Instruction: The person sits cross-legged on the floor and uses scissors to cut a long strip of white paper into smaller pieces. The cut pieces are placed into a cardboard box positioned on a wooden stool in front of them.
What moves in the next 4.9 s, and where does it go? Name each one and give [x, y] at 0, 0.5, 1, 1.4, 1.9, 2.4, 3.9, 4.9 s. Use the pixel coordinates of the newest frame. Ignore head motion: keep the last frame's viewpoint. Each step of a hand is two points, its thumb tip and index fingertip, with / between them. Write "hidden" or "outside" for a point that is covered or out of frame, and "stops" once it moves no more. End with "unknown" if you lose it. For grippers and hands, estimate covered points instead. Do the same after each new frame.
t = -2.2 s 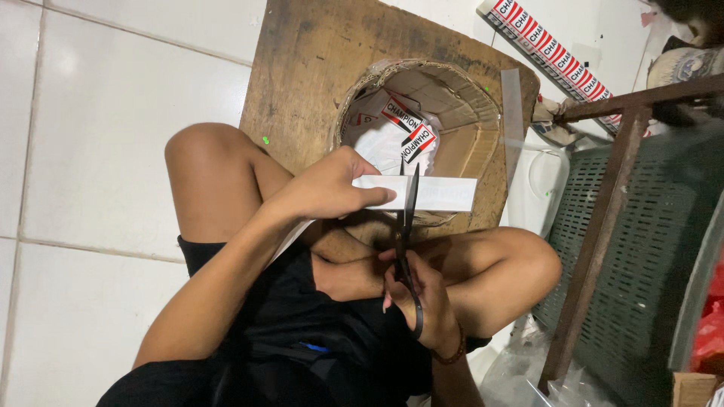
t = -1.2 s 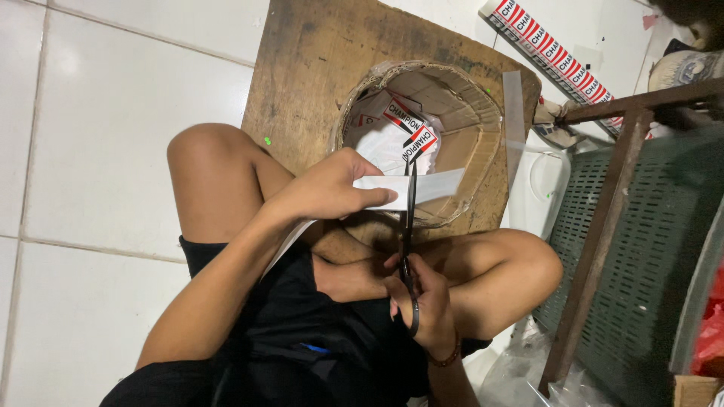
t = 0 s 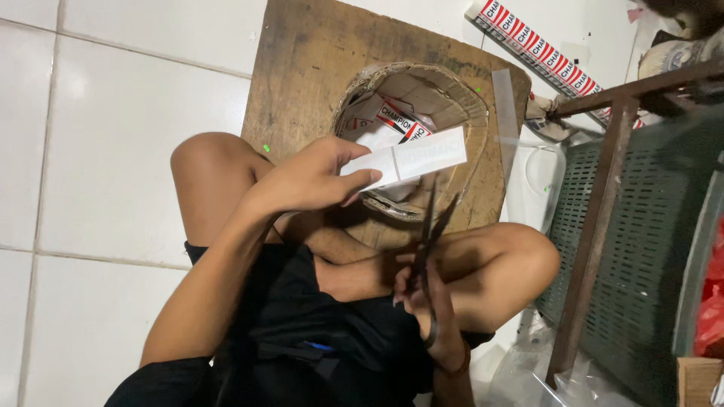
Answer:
black scissors: [424, 249] [406, 249] [401, 247] [400, 245] [398, 243] [405, 238] [394, 239] [423, 236]
short white label strip: [387, 166] [391, 196] [389, 196] [387, 195] [386, 195] [378, 198] [391, 197] [389, 136]
left hand: [381, 182]/[363, 202] [390, 207]/[363, 217] [392, 207]/[366, 218] [390, 207]/[366, 218] [389, 207]/[368, 218] [392, 213]/[362, 224] [388, 207]/[377, 213] [408, 158]/[395, 148]
right hand: [422, 277]/[402, 266] [390, 286]/[383, 276] [388, 287]/[388, 288] [388, 286]/[384, 273] [388, 284]/[385, 277] [390, 280]/[395, 275] [390, 284]/[391, 286] [403, 279]/[407, 273]

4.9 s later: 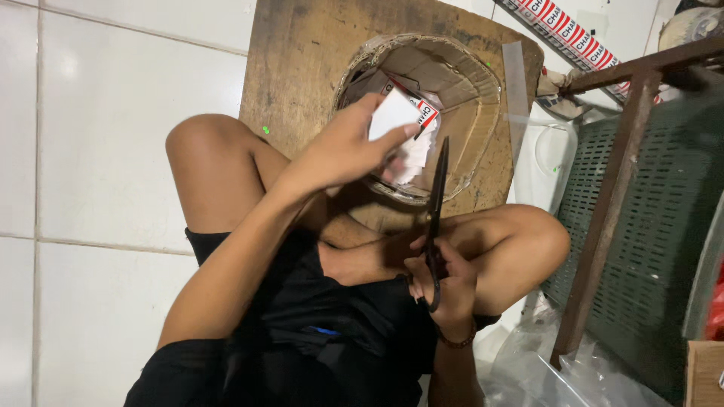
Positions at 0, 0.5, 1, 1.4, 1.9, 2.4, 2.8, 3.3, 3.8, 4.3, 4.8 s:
black scissors: [433, 224] [491, 243] [439, 263] [381, 263] [377, 252] [372, 239] [383, 232] stops
bunch of long white label strips: hidden hidden hidden hidden hidden [481, 338] [555, 363] [705, 348] [467, 233] [464, 234] [449, 230]
left hand: [415, 139]/[400, 129] [406, 142]/[411, 141] [448, 301]/[446, 256] [395, 286]/[390, 278] [388, 280]/[365, 254] [385, 278]/[362, 239] [417, 274]/[413, 246] outside/[540, 353] [484, 272]/[484, 281] [463, 246]/[474, 250] [457, 246]/[474, 263]
right hand: [408, 265]/[413, 259] [450, 264]/[452, 279] [397, 305]/[416, 292] [521, 331]/[516, 324] [481, 333]/[474, 337] [495, 342]/[500, 348] [555, 387]/[550, 397] [714, 390]/[719, 391] [518, 316]/[513, 315] [490, 324]/[482, 331] [467, 333]/[477, 337]

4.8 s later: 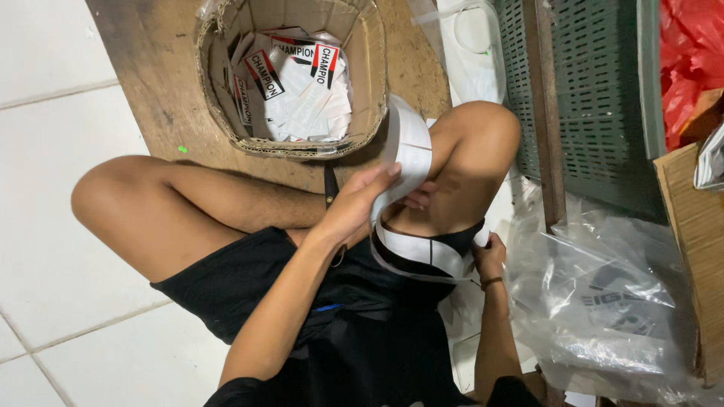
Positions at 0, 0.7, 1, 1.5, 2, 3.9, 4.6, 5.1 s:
black scissors: [330, 197] [330, 197] [330, 197] [330, 197] [330, 197] [330, 197] [330, 197] [314, 204]
bunch of long white label strips: [405, 158] [501, 195] [385, 189] [372, 189] [430, 206] [162, 337] [116, 313] [30, 342]
left hand: [401, 171]/[426, 180] [410, 192]/[432, 176] [414, 191]/[418, 160] [353, 162]/[426, 172] [359, 167]/[418, 159] outside [249, 246]/[225, 223] [264, 209]/[228, 178]
right hand: [469, 243]/[480, 243] [504, 226]/[533, 205] [407, 245]/[414, 221] [413, 224]/[423, 196] [457, 246]/[475, 212] [260, 244]/[273, 252] [323, 257]/[342, 235] [321, 242]/[338, 237]

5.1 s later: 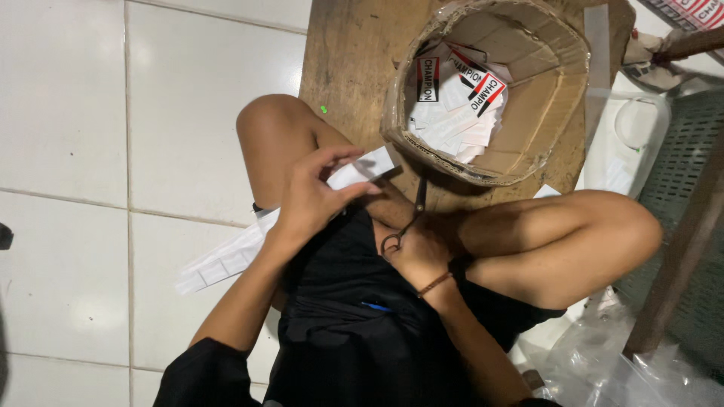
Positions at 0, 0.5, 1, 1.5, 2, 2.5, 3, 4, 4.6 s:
black scissors: [416, 213] [408, 221] [422, 205] [460, 209] stops
bunch of long white label strips: [266, 230] [250, 216] [283, 223] [259, 237] stops
single white label strip: hidden hidden hidden [342, 171] [341, 179] [330, 186] [337, 185] [362, 203] [362, 205]
left hand: [381, 196]/[366, 156] [349, 212]/[342, 166] [338, 215]/[322, 185] [343, 208]/[322, 193] [334, 204]/[324, 198] [324, 193]/[332, 192] [321, 201]/[334, 197] [368, 225]/[357, 256] [362, 231]/[352, 263]
right hand: [392, 246]/[407, 249] [421, 265]/[422, 234] [400, 249]/[408, 239] [354, 188]/[372, 160] [382, 186]/[395, 170] [350, 183]/[357, 165] [374, 177]/[366, 165] [403, 177]/[402, 170] [407, 176]/[406, 173]

